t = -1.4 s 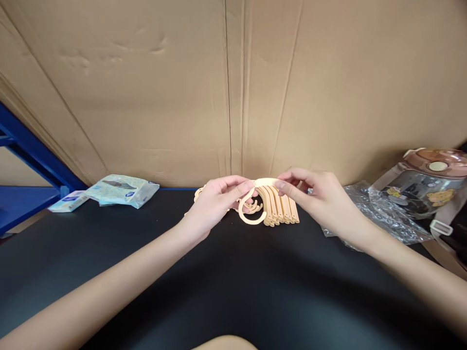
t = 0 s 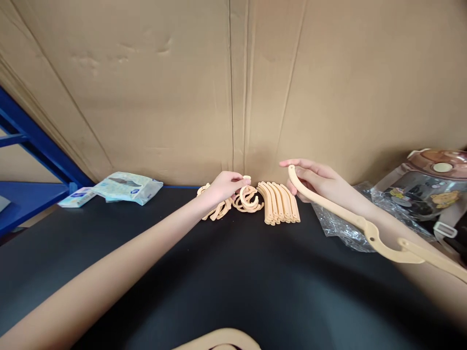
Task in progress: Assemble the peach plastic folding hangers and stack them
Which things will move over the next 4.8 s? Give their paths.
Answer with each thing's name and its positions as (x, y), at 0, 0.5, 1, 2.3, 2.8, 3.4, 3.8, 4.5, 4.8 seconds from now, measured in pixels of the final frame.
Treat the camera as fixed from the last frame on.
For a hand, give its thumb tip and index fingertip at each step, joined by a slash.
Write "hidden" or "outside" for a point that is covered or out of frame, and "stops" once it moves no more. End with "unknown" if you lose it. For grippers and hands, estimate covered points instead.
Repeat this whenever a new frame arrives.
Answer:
long peach hanger arm: (328, 204) (291, 173) (272, 194) (294, 189) (292, 200) stops
peach hanger end piece: (429, 256) (263, 235) (243, 214) hidden hidden hidden hidden hidden hidden
peach hanger end piece: hidden hidden hidden hidden hidden (220, 300) (249, 261) (262, 268) (247, 287)
long peach hanger arm: hidden hidden hidden hidden hidden (250, 304) (269, 260) (280, 236) (304, 279)
peach hanger hook: hidden hidden hidden hidden hidden (230, 323) (253, 278) (276, 259) (272, 295)
long peach hanger arm: hidden hidden hidden hidden hidden hidden (267, 322) (282, 321) (315, 341)
peach hanger end piece: hidden hidden hidden hidden hidden hidden (245, 313) (259, 310) (254, 345)
left hand: (256, 179)/(250, 189) (259, 173)/(270, 201) (254, 183)/(254, 199) (215, 183)/(209, 178) (181, 318)/(197, 302) (215, 290)/(213, 297) (246, 259)/(234, 254) (259, 226)/(259, 240) (267, 233)/(260, 255)
right hand: (291, 167)/(279, 168) (309, 156)/(310, 156) (279, 196)/(280, 197) (300, 195)/(296, 198) (300, 203)/(289, 203) (240, 315)/(245, 300) (271, 257)/(265, 257) (287, 241)/(277, 231) (269, 242)/(267, 244)

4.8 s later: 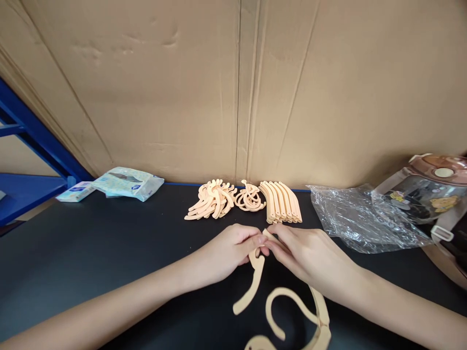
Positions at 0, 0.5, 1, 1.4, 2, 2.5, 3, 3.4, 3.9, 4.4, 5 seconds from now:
peach hanger end piece: (253, 286) (249, 285) (249, 279) (224, 200) (201, 191) (192, 212) stops
long peach hanger arm: (308, 279) (310, 272) (312, 265) (314, 259) (296, 219) (282, 175) (287, 236) (273, 213) (287, 237) (294, 178) (290, 201)
peach hanger hook: (277, 295) (317, 331) (315, 334) (361, 326) (377, 274) (262, 207) (274, 234) (275, 252) hidden hidden (250, 267)
long peach hanger arm: (320, 340) (338, 335) (335, 337) (415, 281) (263, 282) (229, 203) (235, 226) (232, 249) (255, 258) (246, 268) (262, 279)
peach hanger end piece: (259, 343) hidden hidden hidden (263, 318) (231, 229) (235, 255) (238, 276) hidden hidden (241, 283)
left hand: (272, 232)/(265, 255) (258, 232)/(251, 256) (256, 235)/(251, 249) (223, 183)/(221, 195) (213, 185)/(206, 180) (255, 193)/(259, 200) (249, 243)/(268, 222) (251, 269)/(285, 233) (256, 300)/(271, 279) (269, 228)/(255, 266) (274, 235)/(255, 252)
right hand: (273, 242)/(271, 244) (283, 246)/(259, 230) (283, 247)/(257, 229) (274, 211)/(278, 228) (294, 183)/(286, 175) (301, 178)/(310, 180) (276, 213)/(280, 218) (276, 216)/(276, 218) (276, 221)/(276, 235) (298, 178)/(294, 175) (293, 201)/(280, 207)

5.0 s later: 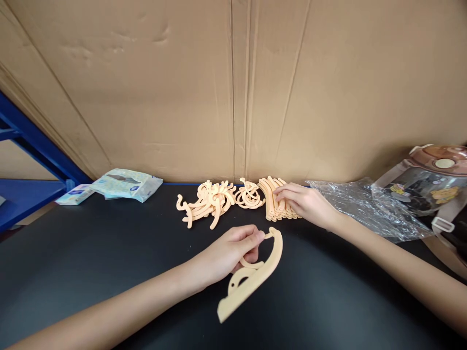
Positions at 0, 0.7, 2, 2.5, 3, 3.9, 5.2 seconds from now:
peach hanger hook: (249, 264) (246, 247) (245, 189) hidden hidden hidden hidden
long peach hanger arm: (260, 275) (290, 208) (291, 195) (292, 166) (280, 199) (310, 172) (291, 195)
peach hanger end piece: (239, 280) (304, 255) (269, 287) (228, 198) (256, 233) (216, 205) (216, 219)
left hand: (272, 231)/(253, 249) (255, 212)/(252, 232) (249, 184)/(246, 182) (241, 164)/(248, 191) (271, 214)/(268, 227) (218, 184)/(215, 192) (191, 210)/(191, 205)
right hand: (291, 197)/(278, 203) (282, 210)/(273, 206) (307, 179)/(297, 177) (319, 165)/(306, 159) (285, 203)/(281, 200) (301, 164)/(296, 162) (296, 205)/(287, 203)

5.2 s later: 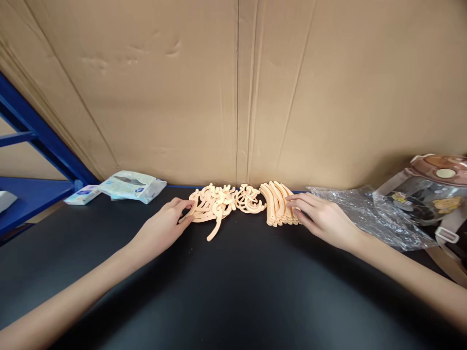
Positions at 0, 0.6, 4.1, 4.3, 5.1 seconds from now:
right hand: (297, 211)/(288, 209) (273, 187)/(275, 184) (301, 333)/(275, 319) (296, 314)/(274, 297) (285, 308)/(266, 266)

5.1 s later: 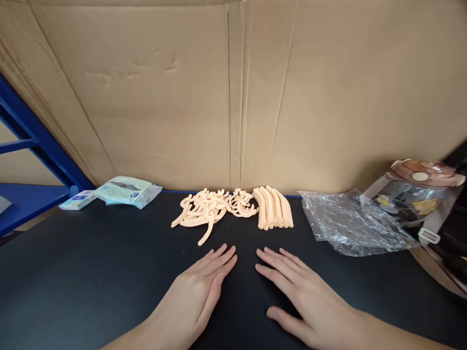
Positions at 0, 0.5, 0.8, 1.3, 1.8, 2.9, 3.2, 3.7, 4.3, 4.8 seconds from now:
peach hanger end piece: (209, 227) (209, 227) (209, 227) (209, 227) (209, 227) (209, 227) (209, 227) (222, 247) (237, 300) (238, 297)
left hand: (223, 280)/(244, 262) (230, 287)/(244, 254) (242, 293)/(245, 254) (245, 285)/(248, 251) (244, 289)/(249, 251) (224, 249)/(216, 254) (215, 235)/(199, 241) (218, 254)/(211, 263) (224, 308)/(219, 317) (227, 286)/(225, 285)
right hand: (273, 311)/(256, 270) (266, 309)/(253, 262) (262, 305)/(254, 257) (261, 300)/(254, 254) (263, 299)/(254, 255) (263, 301)/(254, 256) (262, 299)/(254, 255) (264, 302)/(253, 257) (264, 300)/(252, 254) (263, 300)/(251, 264)

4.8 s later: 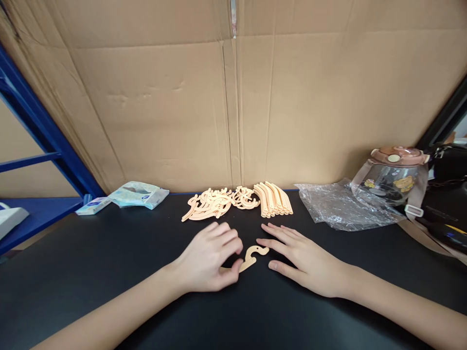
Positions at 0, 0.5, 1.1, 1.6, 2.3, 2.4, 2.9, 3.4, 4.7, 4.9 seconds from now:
peach hanger end piece: hidden hidden (203, 210) (248, 242) (249, 255) (248, 257) (245, 259) (244, 258) (239, 253) (239, 254)
left hand: (237, 256)/(235, 256) (208, 216)/(209, 215) (206, 209)/(205, 214) (245, 243)/(241, 251) (251, 263)/(237, 267) (252, 264)/(237, 266) (251, 267)/(255, 254) (254, 267)/(255, 246) (247, 259)/(249, 237) (248, 259)/(248, 237)
right hand: (270, 265)/(257, 241) (275, 260)/(262, 253) (276, 258)/(260, 244) (275, 258)/(261, 246) (275, 259)/(263, 245) (276, 258)/(262, 246) (276, 259)/(261, 242) (276, 257)/(261, 242) (280, 204)/(276, 203) (282, 202)/(280, 204)

